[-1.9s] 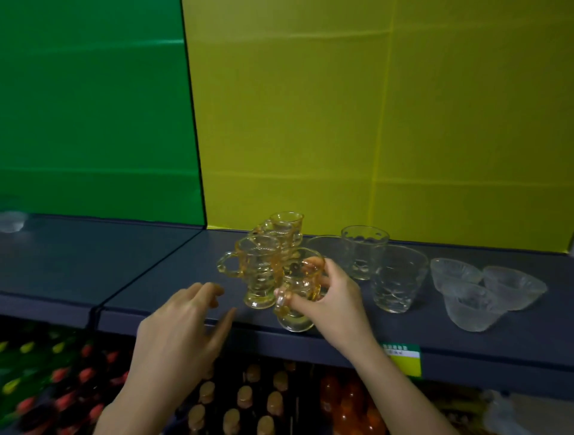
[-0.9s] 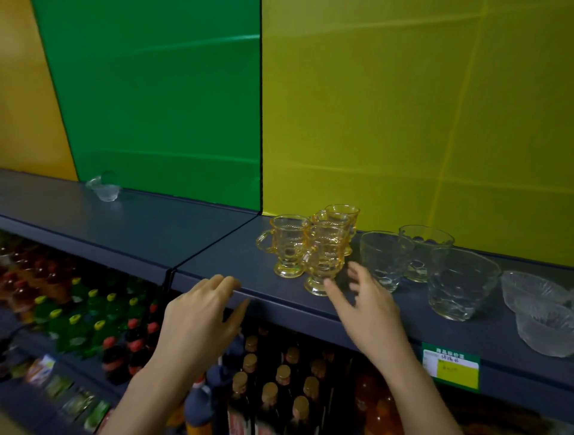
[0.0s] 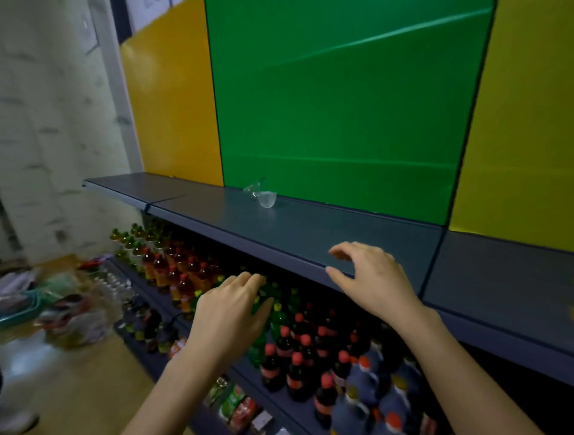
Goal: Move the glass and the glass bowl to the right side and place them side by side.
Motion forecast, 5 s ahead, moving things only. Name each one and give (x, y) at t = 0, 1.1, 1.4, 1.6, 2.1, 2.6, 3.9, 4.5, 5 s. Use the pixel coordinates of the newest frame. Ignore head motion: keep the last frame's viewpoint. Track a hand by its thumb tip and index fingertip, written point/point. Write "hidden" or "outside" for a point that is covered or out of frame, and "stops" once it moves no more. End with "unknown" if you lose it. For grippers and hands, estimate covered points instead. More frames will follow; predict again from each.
clear dimpled glass tumbler: (256, 190) (256, 190) (256, 190) (259, 190) (267, 189) (284, 193) outside outside outside
small ribbed glass bowl: (266, 199) (265, 198) (270, 197) (275, 189) (279, 196) (311, 209) hidden hidden hidden
left hand: (271, 302)/(260, 291) (228, 195)/(225, 183) (241, 193)/(238, 176) (252, 197)/(251, 171) (257, 195)/(258, 178) (271, 201)/(278, 176) outside outside outside
right hand: (324, 262)/(326, 245) (251, 200)/(276, 186) (256, 198)/(275, 187) (259, 190)/(279, 179) (258, 195)/(283, 183) (284, 205)/(315, 191) unknown

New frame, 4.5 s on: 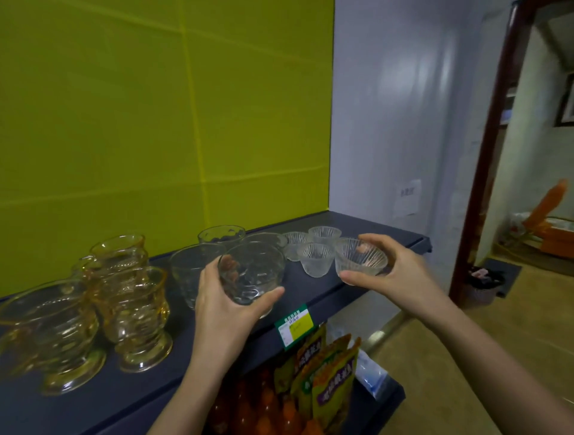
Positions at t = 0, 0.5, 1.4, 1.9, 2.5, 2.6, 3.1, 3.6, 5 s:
clear dimpled glass tumbler: (252, 278) (261, 271) stops
small ribbed glass bowl: (361, 261) (358, 244) (345, 250) (345, 250) (345, 247) (346, 245) (333, 212) (325, 220) (346, 227)
small ribbed glass bowl: (316, 259) (316, 259) (316, 259) (316, 259) (316, 255) (317, 254) (313, 218) (309, 221) (323, 234)
small ribbed glass bowl: (295, 245) (295, 245) (295, 245) (295, 245) (295, 245) (295, 245) (295, 245) (295, 245) (318, 248)
small ribbed glass bowl: (325, 237) (325, 237) (325, 237) (325, 237) (325, 237) (325, 237) (325, 237) (325, 237) (350, 236)
left hand: (285, 292)/(238, 253) (296, 273)/(245, 248) (328, 252)/(294, 239) (341, 229)/(322, 226) (340, 251)/(302, 235) (346, 250)/(302, 238) (333, 221)/(298, 198) (324, 224)/(293, 200) (343, 237)/(304, 224)
right hand: (339, 276)/(352, 237) (353, 257)/(350, 223) (362, 254)/(352, 226) (345, 223)/(337, 215) (362, 252)/(344, 228) (364, 250)/(345, 230) (341, 218)/(333, 200) (331, 226)/(323, 207) (355, 237)/(339, 216)

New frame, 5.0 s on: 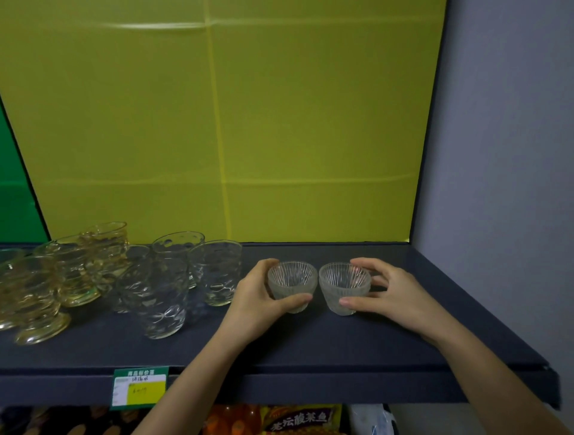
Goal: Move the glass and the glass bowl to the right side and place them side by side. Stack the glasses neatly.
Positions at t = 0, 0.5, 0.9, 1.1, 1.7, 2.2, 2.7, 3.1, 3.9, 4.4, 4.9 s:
clear dimpled glass tumbler: (156, 299) (156, 299) (156, 299) (156, 299) (156, 299) (156, 299) (156, 299) (156, 299) (137, 281) (171, 213) (182, 240)
clear dimpled glass tumbler: (126, 279) (126, 279) (126, 279) (126, 279) (126, 279) (127, 265) (157, 254) (88, 251) stops
clear dimpled glass tumbler: (179, 254) (179, 254) (179, 254) (179, 254) (179, 254) (181, 249) (200, 243) (132, 246) stops
clear dimpled glass tumbler: (217, 273) (217, 273) (217, 273) (217, 273) (217, 273) (217, 273) (217, 273) (217, 273) (218, 280) (226, 206) (230, 237)
small ribbed glass bowl: (293, 297) (305, 301) stops
left hand: (313, 297)/(281, 258) (322, 294)/(284, 244) (159, 249)/(149, 239) (105, 249)/(105, 234) (129, 263)/(112, 240) (152, 257)/(130, 239) (185, 253)/(174, 224) (151, 235)/(155, 219) (123, 296)/(134, 234) (183, 212)/(149, 178) (193, 234)/(167, 207)
right hand: (339, 306)/(344, 262) (350, 286)/(347, 237) (256, 262)/(252, 237) (211, 254)/(212, 233) (156, 250)/(181, 217) (173, 244)/(206, 222) (207, 242)/(243, 226) (204, 226)/(232, 216) (177, 274)/(228, 234) (195, 196)/(244, 169) (201, 230)/(246, 206)

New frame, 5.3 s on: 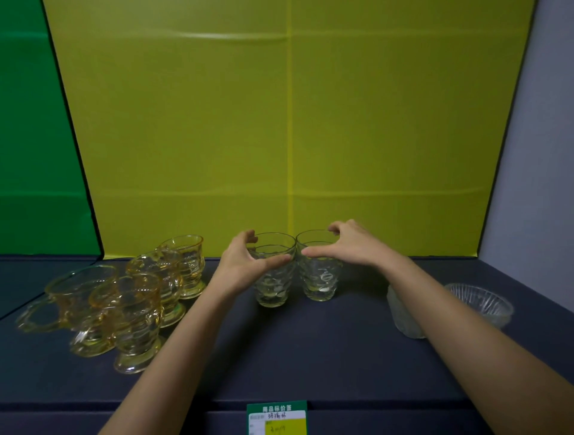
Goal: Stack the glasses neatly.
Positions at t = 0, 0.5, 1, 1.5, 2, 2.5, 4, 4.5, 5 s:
amber footed glass mug: (132, 321) (132, 321) (132, 321) (132, 321) (132, 321) (132, 321) (132, 321) (122, 333) (88, 314)
amber footed glass mug: (83, 308) (83, 308) (83, 308) (83, 308) (54, 309) (85, 276) outside stops
amber footed glass mug: (159, 283) (159, 283) (159, 283) (159, 283) (159, 283) (159, 283) (159, 283) (139, 279) (146, 299)
amber footed glass mug: (184, 265) (184, 265) (184, 265) (184, 265) (161, 253) (171, 250) (135, 252) stops
clear dimpled glass tumbler: (272, 261) (282, 278) stops
clear dimpled glass tumbler: (273, 282) (284, 302) stops
clear dimpled glass tumbler: (319, 278) (341, 303) (339, 295) stops
clear dimpled glass tumbler: (319, 257) (338, 279) stops
left hand: (292, 257)/(257, 228) (299, 274)/(265, 235) (227, 230)/(224, 199) (78, 263)/(91, 242) (61, 300)/(90, 254) (100, 265)/(102, 235) (66, 249)/(94, 238) (101, 316)/(122, 271) (40, 303)/(89, 265)
right hand: (299, 252)/(326, 227) (315, 271)/(342, 238) (274, 244)/(278, 220) (160, 253)/(172, 241) (139, 247)/(172, 235) (151, 244)/(191, 233) (154, 243)/(182, 234) (117, 272)/(172, 250) (140, 278)/(172, 249)

